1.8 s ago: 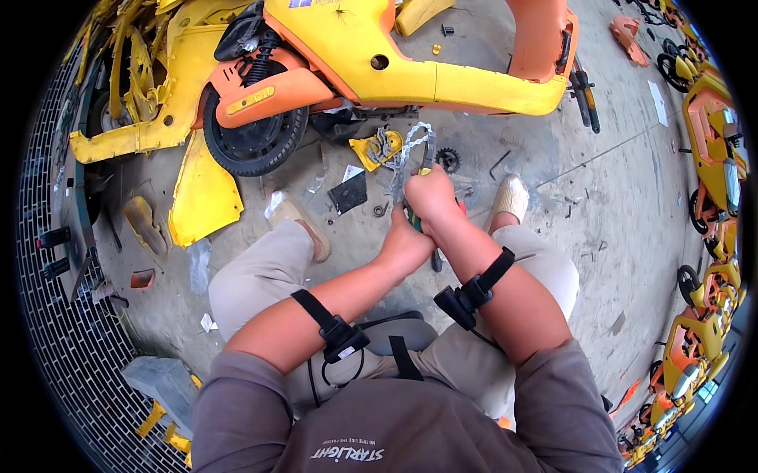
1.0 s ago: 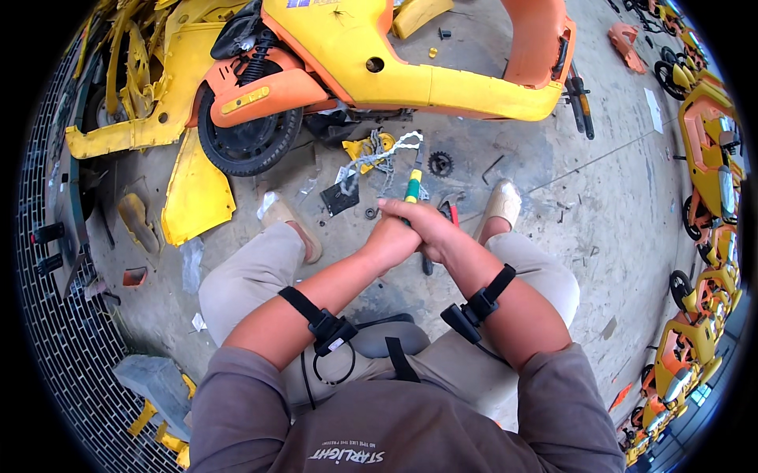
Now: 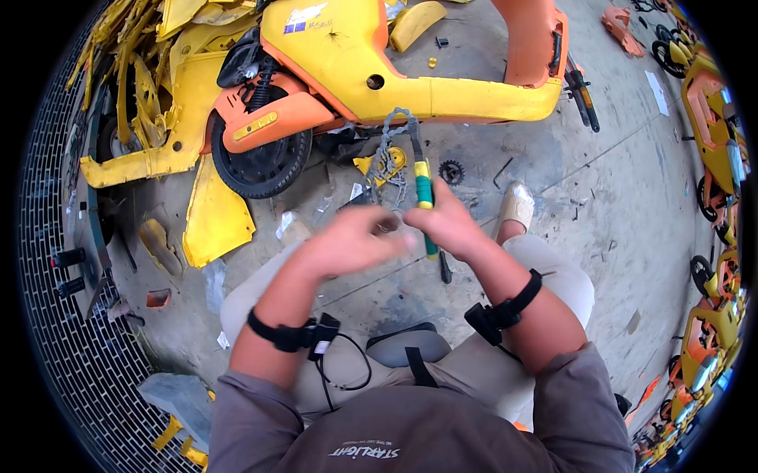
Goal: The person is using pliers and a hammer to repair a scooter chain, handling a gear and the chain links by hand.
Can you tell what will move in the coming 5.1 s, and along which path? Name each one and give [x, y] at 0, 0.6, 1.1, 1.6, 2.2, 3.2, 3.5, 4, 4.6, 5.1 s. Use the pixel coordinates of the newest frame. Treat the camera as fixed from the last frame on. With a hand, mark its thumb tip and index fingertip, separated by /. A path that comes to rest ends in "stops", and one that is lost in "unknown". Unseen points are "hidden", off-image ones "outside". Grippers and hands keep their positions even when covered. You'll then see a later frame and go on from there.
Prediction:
green and yellow pliers: [424, 189] [391, 214] [399, 221] [397, 223] [404, 218] [394, 266] [405, 273] stops
silver chain loop: [390, 143] [361, 196] [355, 189] [371, 155] [375, 153] [324, 192] [323, 201] [324, 201] [351, 193] [356, 196]
small black ring sprocket: hidden hidden hidden hidden hidden [419, 223] [424, 205] [397, 200] [370, 223] [370, 201]
left hand: [405, 238]/[390, 219] [338, 174]/[340, 175] [335, 180]/[349, 178] [364, 179]/[368, 153] [372, 166]/[377, 147] [309, 173]/[331, 164] [303, 183]/[327, 177] [313, 189]/[327, 178] [346, 207]/[350, 184] [363, 209]/[365, 178]
right hand: [408, 215]/[421, 194] [427, 245]/[424, 205] [437, 254]/[414, 204] [443, 269]/[406, 211] [448, 268]/[410, 208] [405, 280]/[408, 267] [452, 237]/[454, 226] [413, 225]/[419, 221] [357, 221]/[379, 183] [366, 203]/[381, 182]

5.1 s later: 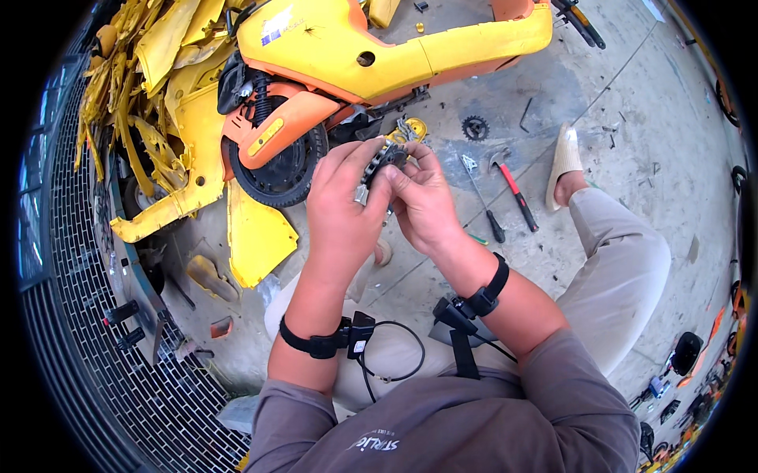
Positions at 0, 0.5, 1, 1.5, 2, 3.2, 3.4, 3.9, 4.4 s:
silver chain loop: [374, 164] [376, 154] [399, 184] [398, 175] [391, 124] [418, 145] [418, 149] [411, 145] [393, 151]
small black ring sprocket: [387, 163] [364, 177] [354, 207] [367, 179] [386, 141] [397, 119] [394, 122] [392, 117] [366, 124]
left hand: [383, 174]/[376, 142] [360, 178]/[353, 156] [367, 187]/[364, 160] [372, 168]/[353, 128] [378, 135]/[357, 105] [371, 98]/[376, 96] [367, 101]/[376, 97] [332, 96]/[374, 74] [363, 105]/[390, 73]
right hand: [388, 170]/[399, 146] [404, 160]/[406, 126] [415, 170]/[406, 155] [424, 132]/[414, 134] [435, 120]/[427, 126] [406, 134]/[413, 126] [405, 136]/[412, 130] [406, 129]/[400, 130] [409, 127]/[400, 140]

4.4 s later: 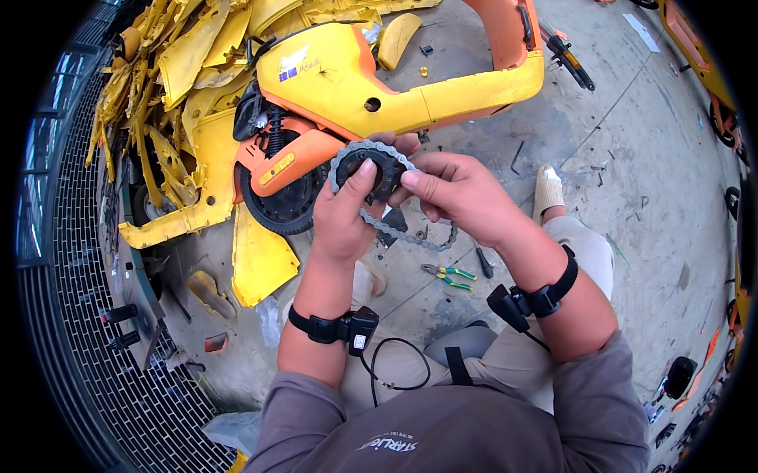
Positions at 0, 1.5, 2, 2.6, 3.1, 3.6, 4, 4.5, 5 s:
silver chain loop: [390, 199] [367, 176] [401, 191] [364, 214] [364, 213] [356, 205] [358, 206] [365, 205] [366, 197]
small black ring sprocket: [370, 173] [337, 182] [371, 213] [362, 215] [346, 225] [339, 215] [344, 225] stops
large black spoked sprocket: [462, 175] [462, 175] [462, 175] [462, 175] [464, 167] [418, 163] [377, 226] [380, 216] [379, 198]
left hand: [368, 162]/[391, 134] [304, 169]/[333, 140] [343, 177]/[391, 177] [353, 183]/[375, 193] [334, 201]/[354, 204] [325, 186]/[348, 185] [330, 192]/[351, 184] [339, 195]/[358, 185] [332, 198]/[352, 185]
right hand: [403, 180]/[396, 188] [432, 138]/[415, 146] [460, 140]/[438, 147] [448, 191]/[447, 199] [467, 180]/[477, 172] [418, 182]/[419, 175] [383, 231]/[385, 215] [379, 217]/[388, 208] [378, 204]/[390, 191]

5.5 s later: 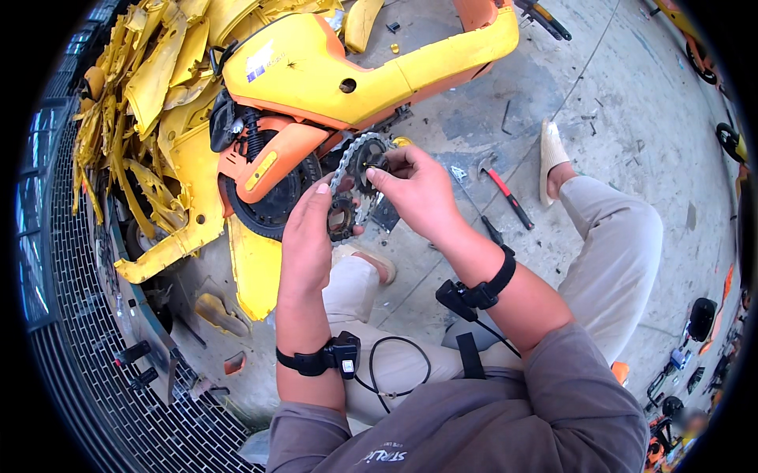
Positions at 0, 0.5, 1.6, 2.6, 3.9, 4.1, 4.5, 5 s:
silver chain loop: [358, 177] [349, 178] [353, 161] [371, 152] [387, 133] [391, 132] [386, 130] [397, 132]
small black ring sprocket: [340, 218] [343, 212] [347, 212] [352, 191] [355, 173] [361, 171] [342, 155] [351, 149]
large black spoked sprocket: [371, 164] [360, 165] [371, 150] [374, 129] [417, 112] [420, 109] [425, 115] [437, 124]
left hand: [322, 185]/[343, 173] [324, 177]/[347, 179] [359, 177]/[360, 175] [344, 157]/[354, 141] [327, 138]/[355, 125] [336, 137]/[364, 128] [339, 133]/[352, 124] [347, 135]/[349, 126]
right hand: [373, 175]/[385, 164] [364, 166]/[372, 163] [371, 159]/[388, 153] [422, 115]/[402, 113] [428, 111]/[430, 80] [430, 109]/[431, 79] [434, 115]/[435, 89] [445, 126]/[448, 94]

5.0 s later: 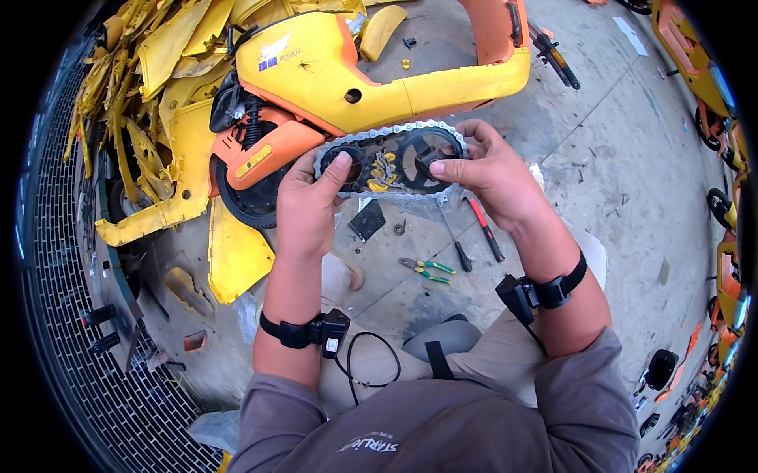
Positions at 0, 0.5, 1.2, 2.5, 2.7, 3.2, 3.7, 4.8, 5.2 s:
silver chain loop: [390, 160] [409, 156] [418, 156] [415, 158] [414, 156] [418, 154] stops
small black ring sprocket: [345, 167] [362, 158] [375, 176] [372, 178] [372, 175] [376, 173] [379, 168] [380, 171] [379, 174]
large black spoked sprocket: [429, 158] [449, 157] [456, 152] [451, 152] [450, 148] [454, 143] stops
left hand: [344, 154]/[347, 143] [353, 151]/[350, 135] [369, 170]/[358, 144] [355, 168]/[364, 147] [350, 163]/[365, 144] [350, 155]/[368, 141] [344, 145]/[372, 135] [341, 139]/[373, 134] [339, 138]/[374, 136]
right hand: [435, 165]/[445, 132] [450, 172]/[457, 122] [460, 168]/[458, 115] [461, 162]/[456, 118] [458, 157]/[456, 113] [462, 145]/[454, 110] [467, 139]/[460, 114] [468, 144]/[463, 111] [469, 147]/[462, 109]

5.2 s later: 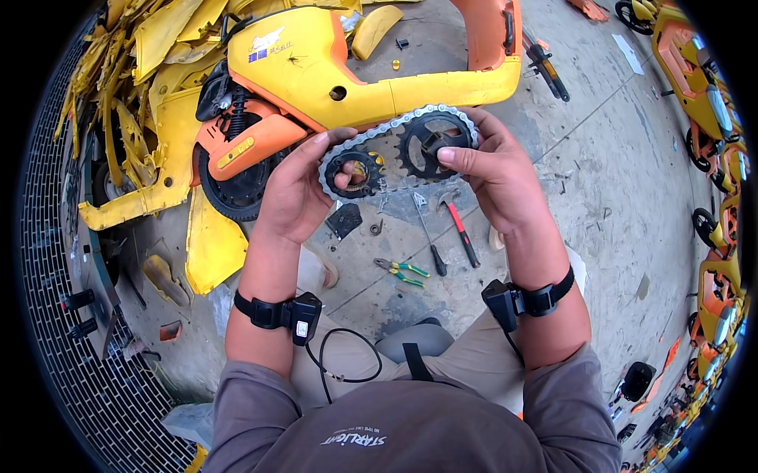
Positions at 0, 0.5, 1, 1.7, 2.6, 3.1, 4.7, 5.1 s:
silver chain loop: [398, 154] [399, 154] [397, 155] [392, 180] [386, 180] [381, 175] [391, 170] [394, 170]
small black ring sprocket: [353, 174] [354, 173] [352, 174] [338, 192] [334, 195] [331, 193] [346, 174] [348, 174]
large black spoked sprocket: [436, 145] [437, 145] [436, 147] [433, 162] [427, 164] [425, 168] [428, 164] [429, 163]
left hand: [316, 136]/[351, 136] [314, 136]/[351, 134] [324, 140]/[354, 136] [369, 206]/[362, 175] [364, 208]/[362, 175] [359, 199]/[363, 173] [319, 154]/[345, 146] [327, 157]/[347, 151]
right hand: [444, 152]/[441, 113] [444, 152]/[445, 111] [442, 156]/[441, 114] [443, 182]/[458, 153] [438, 186]/[447, 155] [430, 196]/[439, 151] [441, 142]/[437, 117] [444, 139]/[436, 124]

